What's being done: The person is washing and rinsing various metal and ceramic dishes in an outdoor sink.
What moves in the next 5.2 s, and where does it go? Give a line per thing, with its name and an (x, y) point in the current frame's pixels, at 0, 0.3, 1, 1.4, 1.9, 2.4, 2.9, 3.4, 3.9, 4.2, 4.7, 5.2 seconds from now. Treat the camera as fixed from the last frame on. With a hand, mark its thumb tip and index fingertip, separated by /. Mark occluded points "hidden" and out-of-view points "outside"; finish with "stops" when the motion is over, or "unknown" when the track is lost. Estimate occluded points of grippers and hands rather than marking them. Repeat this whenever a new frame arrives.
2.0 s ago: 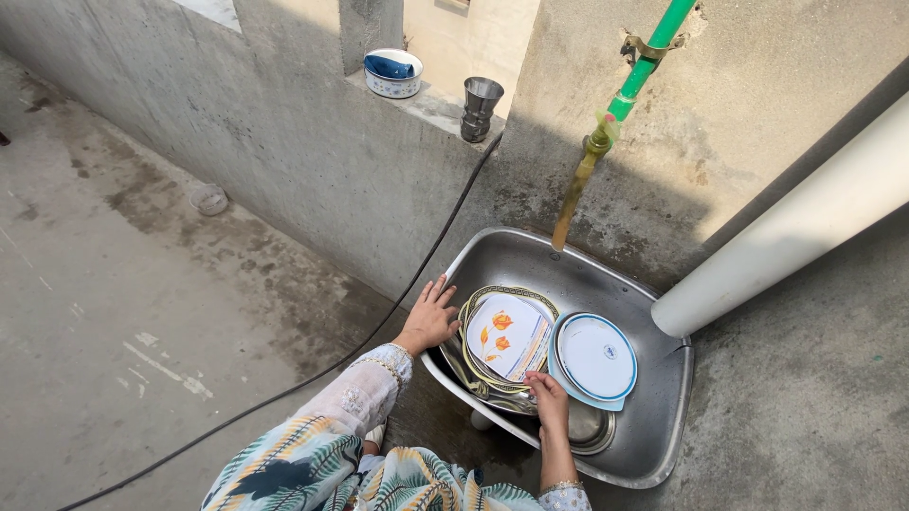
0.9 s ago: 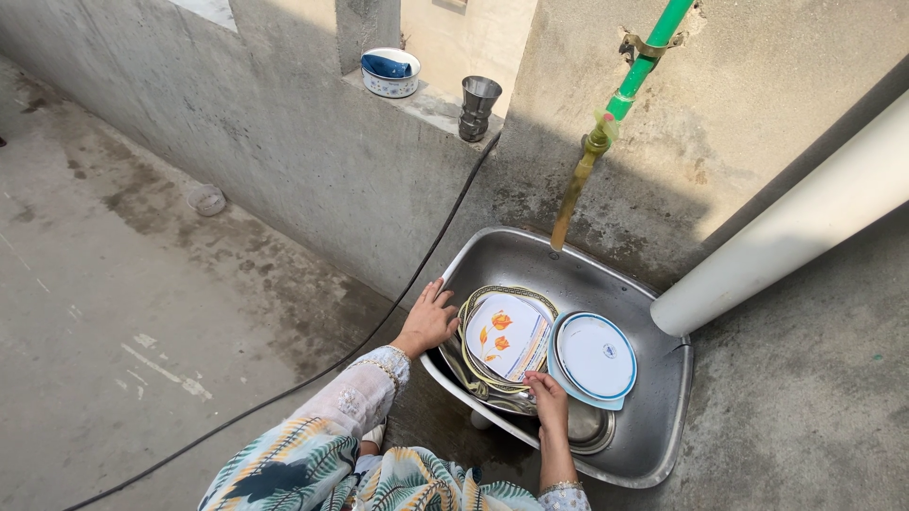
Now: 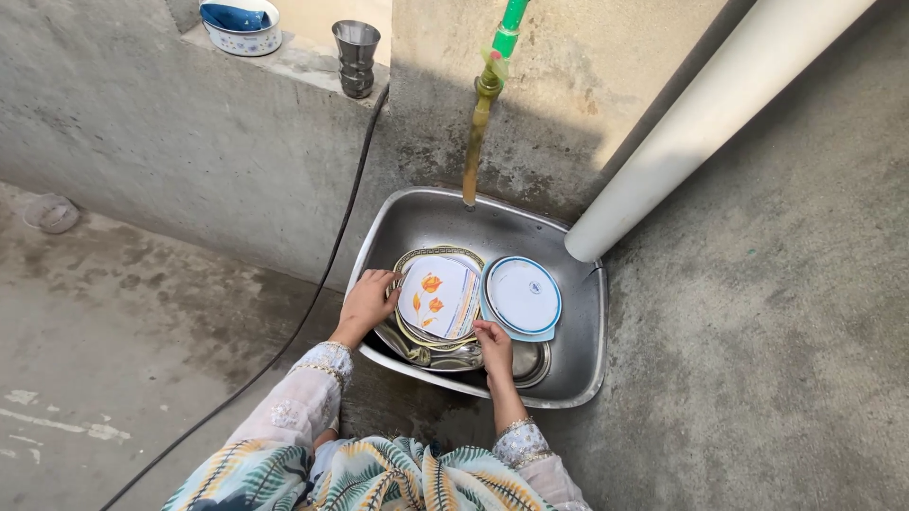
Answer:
round white plate with blue rim: (523, 294) (521, 293) (521, 290) (516, 296) (518, 297) (512, 294) (517, 304) (524, 303) (517, 306) (508, 303) (502, 296) (504, 295)
right hand: (477, 328)/(474, 322) (521, 313)/(544, 305) (520, 319)/(556, 322) (525, 326)/(553, 327) (528, 327)/(553, 326) (524, 327)/(548, 323) (540, 329)/(558, 320) (538, 333)/(566, 330) (537, 340)/(558, 335) (526, 334)/(547, 330) (525, 323)/(544, 315) (532, 318)/(548, 308)

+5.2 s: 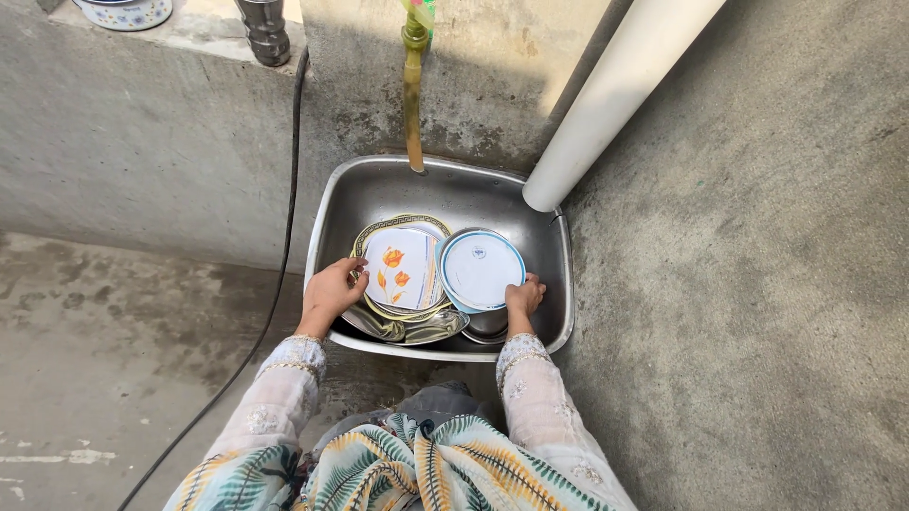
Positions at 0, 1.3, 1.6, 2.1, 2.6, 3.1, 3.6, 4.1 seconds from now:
round white plate with blue rim: (483, 270) (477, 248) (492, 245) (500, 243) (521, 259) (522, 281) (515, 281) (526, 269)
square white plates with orange flowers: (401, 268) (401, 268) (401, 268) (401, 268) (401, 268) (421, 280) stops
left hand: (366, 274)/(364, 264) (412, 254)/(419, 251) (419, 254)/(432, 252) (421, 241)/(434, 241) (404, 259)/(383, 245) (382, 284)/(364, 267) (380, 282)/(363, 264) (380, 284)/(360, 271)
right hand: (513, 287)/(526, 275) (505, 253)/(520, 247) (512, 247)/(528, 241) (505, 250)/(523, 246) (522, 271)/(536, 271) (523, 293)/(534, 296) (511, 301)/(534, 304) (502, 303)/(500, 302)

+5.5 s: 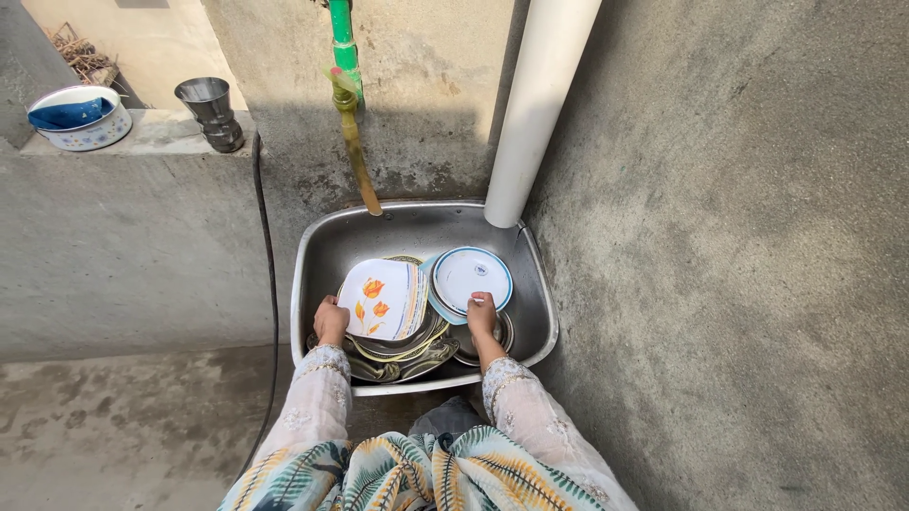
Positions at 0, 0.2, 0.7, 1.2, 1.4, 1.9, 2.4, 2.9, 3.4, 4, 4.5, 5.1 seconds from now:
square white plates with orange flowers: (382, 298) (392, 285) (408, 254) (414, 231) (420, 225) (405, 234) (393, 263) (335, 236) (329, 238) (330, 239) (332, 240) (319, 244)
left hand: (342, 311)/(338, 300) (349, 299)/(347, 287) (367, 265)/(363, 255) (383, 249)/(373, 239) (389, 247)/(382, 242) (371, 254)/(361, 250) (365, 285)/(357, 280) (303, 252)/(301, 235) (299, 244)/(307, 223) (312, 249)/(312, 229) (316, 267)/(308, 228) (332, 304)/(323, 268)
right hand: (473, 300)/(481, 294) (454, 294)/(452, 288) (452, 286)/(445, 280) (453, 283)/(443, 280) (452, 282)/(441, 279) (443, 280)/(437, 275) (428, 282)/(423, 275) (429, 274)/(425, 270) (427, 285)/(425, 279) (426, 286)/(426, 282) (431, 284)/(431, 281) (433, 281)/(434, 293)

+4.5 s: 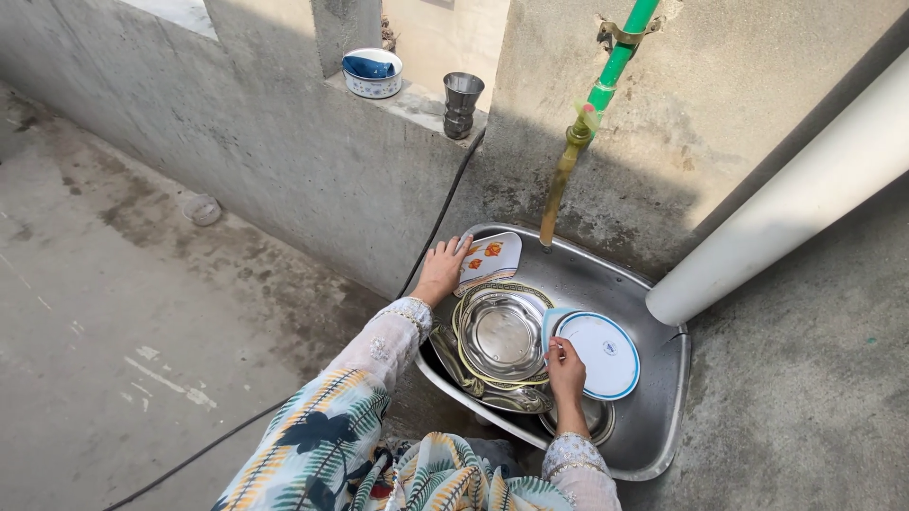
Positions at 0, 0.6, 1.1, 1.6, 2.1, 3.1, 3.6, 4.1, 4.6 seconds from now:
left hand: (458, 270)/(470, 234) (456, 311)/(467, 277) (450, 303)/(450, 276) (451, 302)/(450, 278) (451, 303)/(450, 279) (440, 299)/(439, 277) (439, 300)/(438, 279) stops
right hand: (550, 342)/(549, 339) (553, 340)/(546, 351) (527, 359)/(530, 368) (530, 367)/(532, 364) (531, 365)/(532, 364) (524, 359)/(524, 357) (549, 353)/(547, 352) (561, 392)/(562, 398) (530, 358)/(526, 353)

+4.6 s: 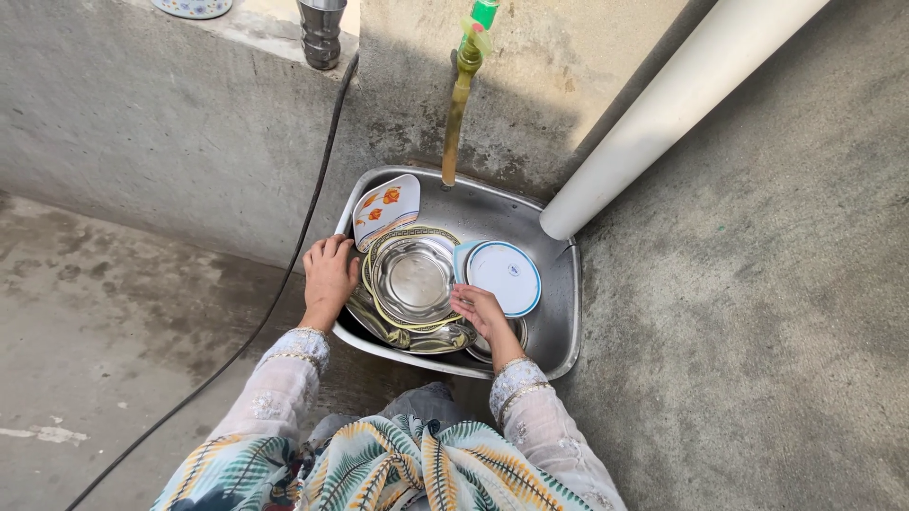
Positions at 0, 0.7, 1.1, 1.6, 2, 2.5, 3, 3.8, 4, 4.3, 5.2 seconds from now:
round shiny steel plate: (416, 277) (418, 282) (420, 276) (419, 278) (415, 278) (408, 284) (399, 286) (460, 271) (462, 278) (466, 273) (468, 266)
right hand: (461, 292)/(456, 289) (449, 290)/(458, 290) (450, 297)/(453, 299) (445, 307)/(444, 307) (442, 310)/(442, 308) (440, 312)/(443, 303) (436, 310)/(435, 297) (483, 305)/(482, 296) (482, 311)/(484, 304) (483, 309)/(485, 302) (494, 300)/(494, 292)

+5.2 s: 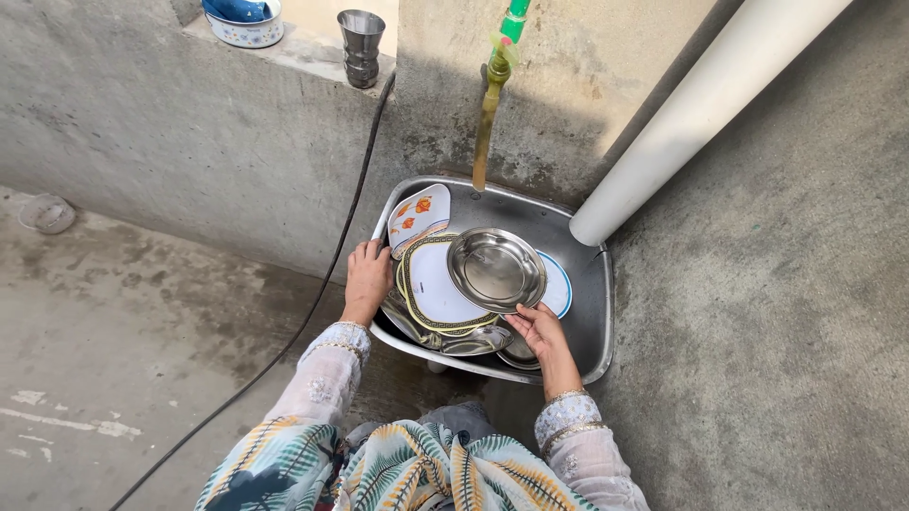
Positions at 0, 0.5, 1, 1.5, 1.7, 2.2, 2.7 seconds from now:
round shiny steel plate: (496, 270) (489, 265) (494, 258) (507, 256) (510, 256) (518, 247) (505, 239)
left hand: (388, 262)/(388, 247) (394, 259)/(394, 245) (432, 264)/(431, 252) (453, 257)/(460, 260) (452, 253)/(461, 259) (460, 261)/(466, 262) (459, 275)/(471, 254)
right hand: (521, 306)/(521, 299) (518, 297)/(518, 288) (526, 292)/(527, 283) (536, 291)/(539, 282) (537, 291)/(541, 281) (534, 286)/(541, 278) (514, 287)/(529, 274)

